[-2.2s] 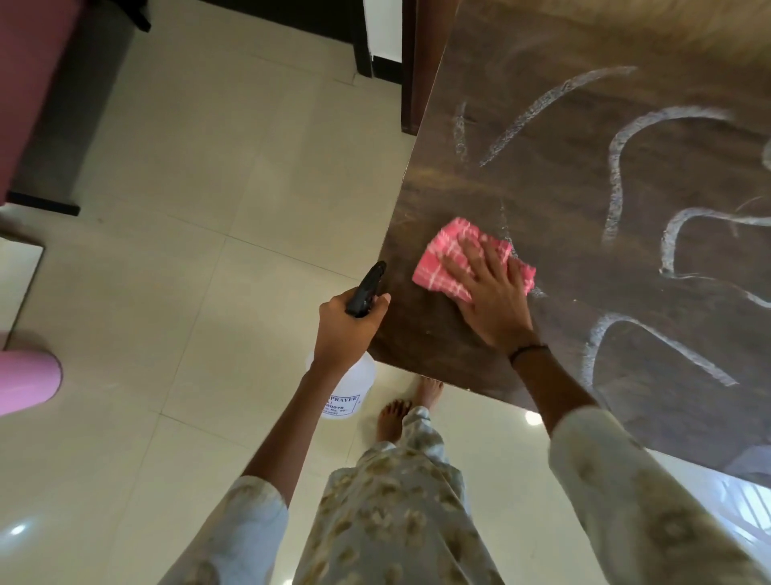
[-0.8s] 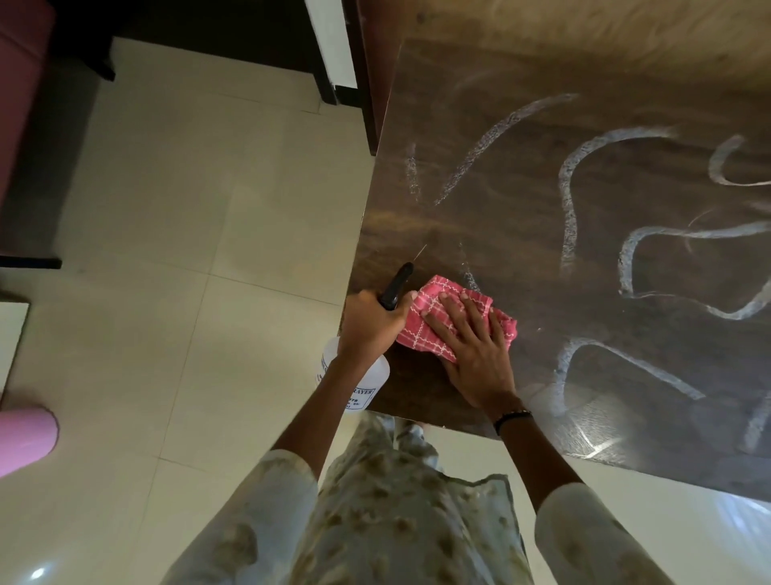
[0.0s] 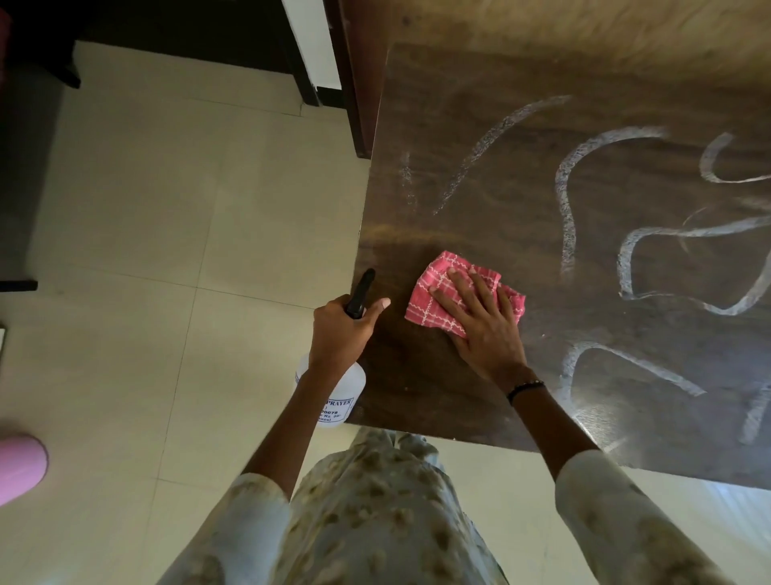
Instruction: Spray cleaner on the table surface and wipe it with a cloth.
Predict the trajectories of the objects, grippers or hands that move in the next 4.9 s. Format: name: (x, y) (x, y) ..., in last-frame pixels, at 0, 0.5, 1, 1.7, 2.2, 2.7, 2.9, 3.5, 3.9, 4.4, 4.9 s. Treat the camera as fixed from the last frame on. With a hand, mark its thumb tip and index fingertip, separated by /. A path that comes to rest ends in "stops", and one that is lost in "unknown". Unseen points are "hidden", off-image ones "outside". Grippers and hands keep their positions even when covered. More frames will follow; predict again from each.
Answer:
white spray bottle with black nozzle: (345, 379) (325, 358) (329, 341) (382, 316) (373, 313) (353, 301) (352, 293) (360, 277) (368, 267) (394, 237) (379, 227)
pink checked cloth: (461, 294) (393, 294) (395, 237) (466, 255) (462, 255) (466, 211) (416, 173) (428, 167) (452, 232) (472, 180) (471, 182)
left hand: (383, 300)/(367, 322) (361, 279)/(342, 300) (367, 263)/(348, 283) (434, 243)/(415, 258) (411, 233)/(394, 255) (388, 218)/(372, 240) (382, 205)/(364, 236) (393, 191)/(374, 221) (403, 185)/(387, 209) (441, 157)/(415, 176) (418, 148)/(398, 167)
right hand: (441, 326)/(440, 285) (387, 329)/(366, 295) (377, 275)/(365, 233) (444, 288)/(442, 251) (444, 290)/(439, 251) (451, 245)/(442, 204) (399, 210)/(387, 172) (413, 209)/(398, 166) (450, 267)/(424, 233) (455, 220)/(446, 175) (455, 223)/(445, 175)

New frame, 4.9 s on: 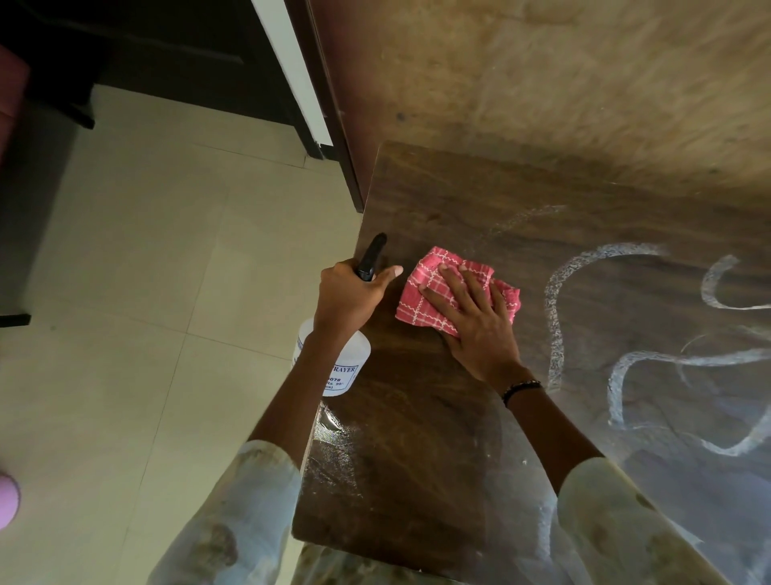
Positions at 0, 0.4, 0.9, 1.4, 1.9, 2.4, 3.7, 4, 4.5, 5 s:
white spray bottle with black nozzle: (351, 347) (344, 332) (336, 319) (349, 301) (389, 287) (367, 279) (326, 305) (342, 315) (451, 317) (494, 314)
pink checked cloth: (455, 291) (468, 244) (420, 266) (410, 228) (485, 233) (484, 232) (409, 214) (470, 208) (531, 260) (562, 268)
left hand: (397, 267)/(376, 282) (389, 249)/(369, 267) (379, 237)/(361, 259) (399, 222)/(374, 245) (452, 210)/(424, 216) (416, 199)/(389, 216) (370, 221)/(352, 247) (394, 232)/(373, 254) (534, 242)/(497, 253) (572, 243)/(545, 257)
right hand: (437, 329)/(429, 284) (448, 277)/(445, 238) (417, 303)/(393, 266) (390, 268)/(377, 236) (462, 268)/(458, 227) (461, 265)/(457, 227) (392, 251)/(374, 213) (447, 240)/(443, 203) (519, 299)/(499, 258) (546, 306)/(531, 264)

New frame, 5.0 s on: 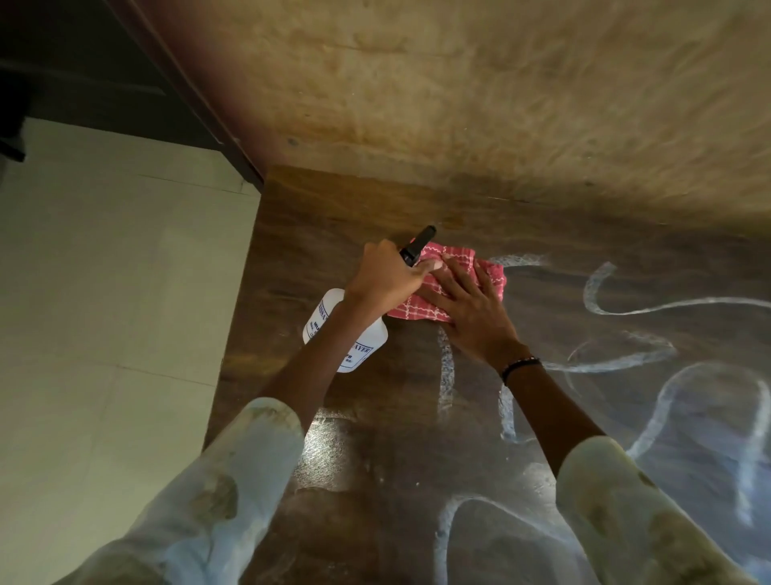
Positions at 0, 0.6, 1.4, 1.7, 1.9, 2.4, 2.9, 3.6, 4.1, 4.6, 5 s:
white spray bottle with black nozzle: (366, 333) (341, 327) (337, 346) (340, 362) (349, 387) (374, 455) (343, 465) (319, 491) (313, 531) (342, 583) outside
pink checked cloth: (448, 282) (411, 201) (429, 257) (488, 213) (460, 235) (493, 253) (450, 277) (436, 306) (484, 321) (483, 370) (483, 370)
left hand: (437, 259)/(411, 273) (401, 246)/(378, 261) (394, 264)/(369, 279) (401, 278)/(379, 293) (417, 304)/(393, 318) (459, 392)/(423, 407) (415, 383)/(388, 401) (394, 409)/(370, 417) (393, 447)/(369, 454) (447, 529)/(406, 528) (455, 542)/(401, 543)
right hand: (438, 321)/(416, 280) (396, 236)/(385, 200) (422, 301)/(396, 262) (465, 237)/(464, 202) (443, 269)/(430, 235) (475, 287)/(463, 252) (430, 315)/(419, 278) (419, 340)/(403, 300) (464, 347)/(457, 308) (467, 404)/(453, 366) (466, 401)/(452, 364)

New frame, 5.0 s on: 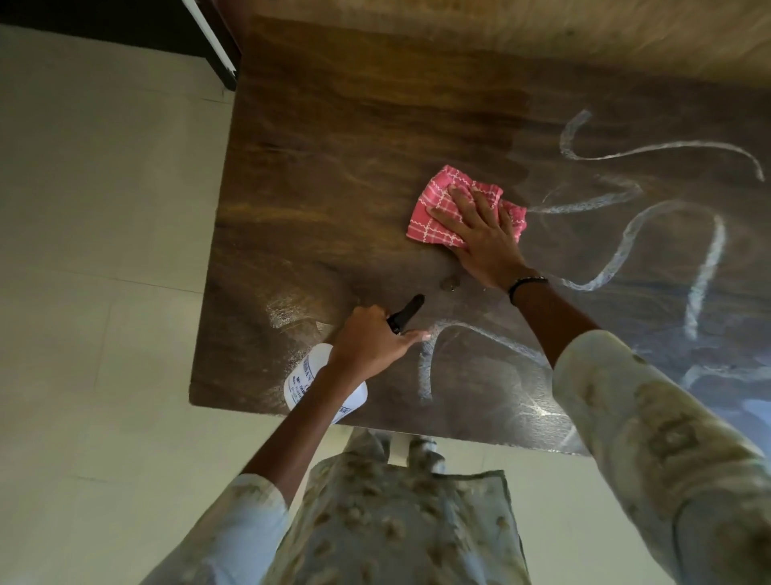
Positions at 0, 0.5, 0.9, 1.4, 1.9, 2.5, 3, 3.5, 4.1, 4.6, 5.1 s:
white spray bottle with black nozzle: (346, 386) (339, 386) (327, 387) (320, 398) (311, 416) (345, 484) (343, 497) (330, 479) (316, 485) (334, 509) (348, 557)
pink checked cloth: (463, 209) (463, 209) (411, 231) (462, 230) (466, 290) (438, 298) (454, 301) (452, 301) (378, 331) (429, 305) (456, 329)
left hand: (435, 331)/(388, 345) (405, 314)/(374, 329) (384, 308)/(362, 323) (378, 319)/(358, 330) (376, 343)/(354, 353) (421, 415)/(390, 421) (402, 420)/(371, 432) (401, 412)/(364, 421) (373, 404)/(345, 415) (387, 426)/(367, 432) (412, 475)/(371, 482)
right hand: (447, 241)/(435, 205) (444, 241)/(435, 205) (393, 266)/(379, 230) (443, 259)/(434, 221) (462, 325)/(435, 288) (437, 332)/(410, 301) (445, 332)/(423, 301) (441, 333)/(424, 300) (370, 369)/(348, 341) (408, 331)/(396, 297) (442, 354)/(427, 322)

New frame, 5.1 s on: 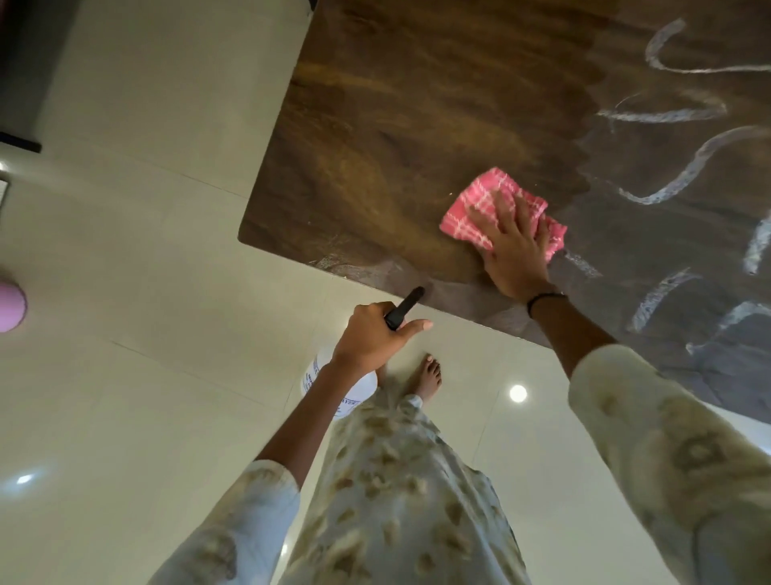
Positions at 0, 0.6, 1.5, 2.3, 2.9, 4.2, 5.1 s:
white spray bottle with black nozzle: (358, 384) (351, 383) (276, 355) (320, 355) (462, 418) (500, 400) (562, 382)
pink checked cloth: (500, 215) (459, 214) (349, 239) (423, 277) (512, 245) (553, 299) (679, 345)
left hand: (433, 320)/(390, 333) (412, 315)/(379, 332) (324, 275)/(302, 298) (380, 291)/(354, 306) (539, 371)/(501, 377) (562, 333)/(532, 347) (653, 335)/(604, 336)
right hand: (480, 240)/(472, 204) (441, 245)/(429, 209) (334, 273)/(318, 249) (400, 306)/(386, 275) (506, 269)/(482, 245) (531, 337)/(522, 304) (656, 373)/(648, 335)

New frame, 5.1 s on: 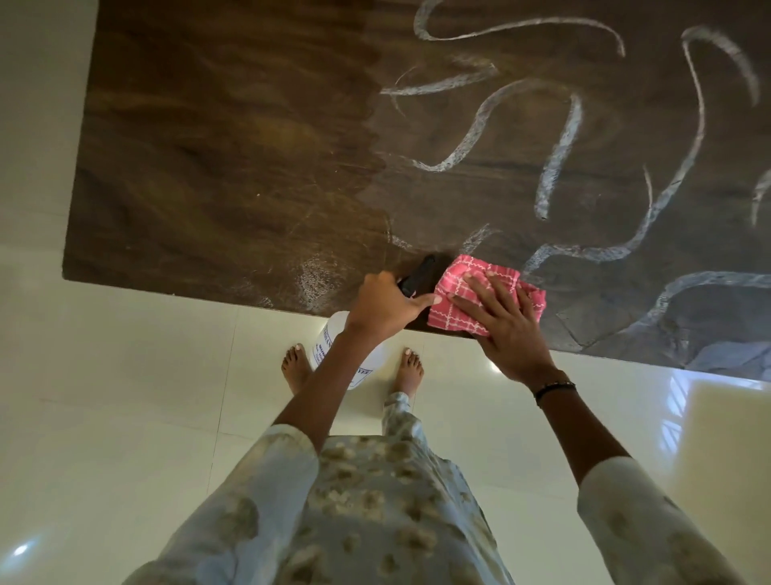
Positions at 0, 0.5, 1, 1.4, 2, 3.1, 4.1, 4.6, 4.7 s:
white spray bottle with black nozzle: (366, 353) (361, 349) (331, 323) (305, 296) (304, 269) (329, 249) (303, 220) (299, 210) (300, 207)
pink checked cloth: (484, 297) (483, 296) (477, 270) (391, 265) (386, 216) (457, 207) (400, 184) (394, 124) (392, 155)
left hand: (437, 293)/(406, 303) (424, 277)/(390, 291) (389, 259)/(362, 277) (361, 232)/(342, 247) (365, 207)/(345, 220) (391, 178)/(360, 195) (361, 152)/(340, 171) (355, 137)/(333, 161) (356, 135)/(333, 154)
right hand: (470, 326)/(457, 293) (470, 325)/(457, 292) (460, 303)/(451, 263) (386, 302)/(363, 270) (377, 259)/(356, 227) (441, 243)/(430, 196) (403, 216)/(369, 184) (383, 162)/(360, 123) (386, 189)/(358, 156)

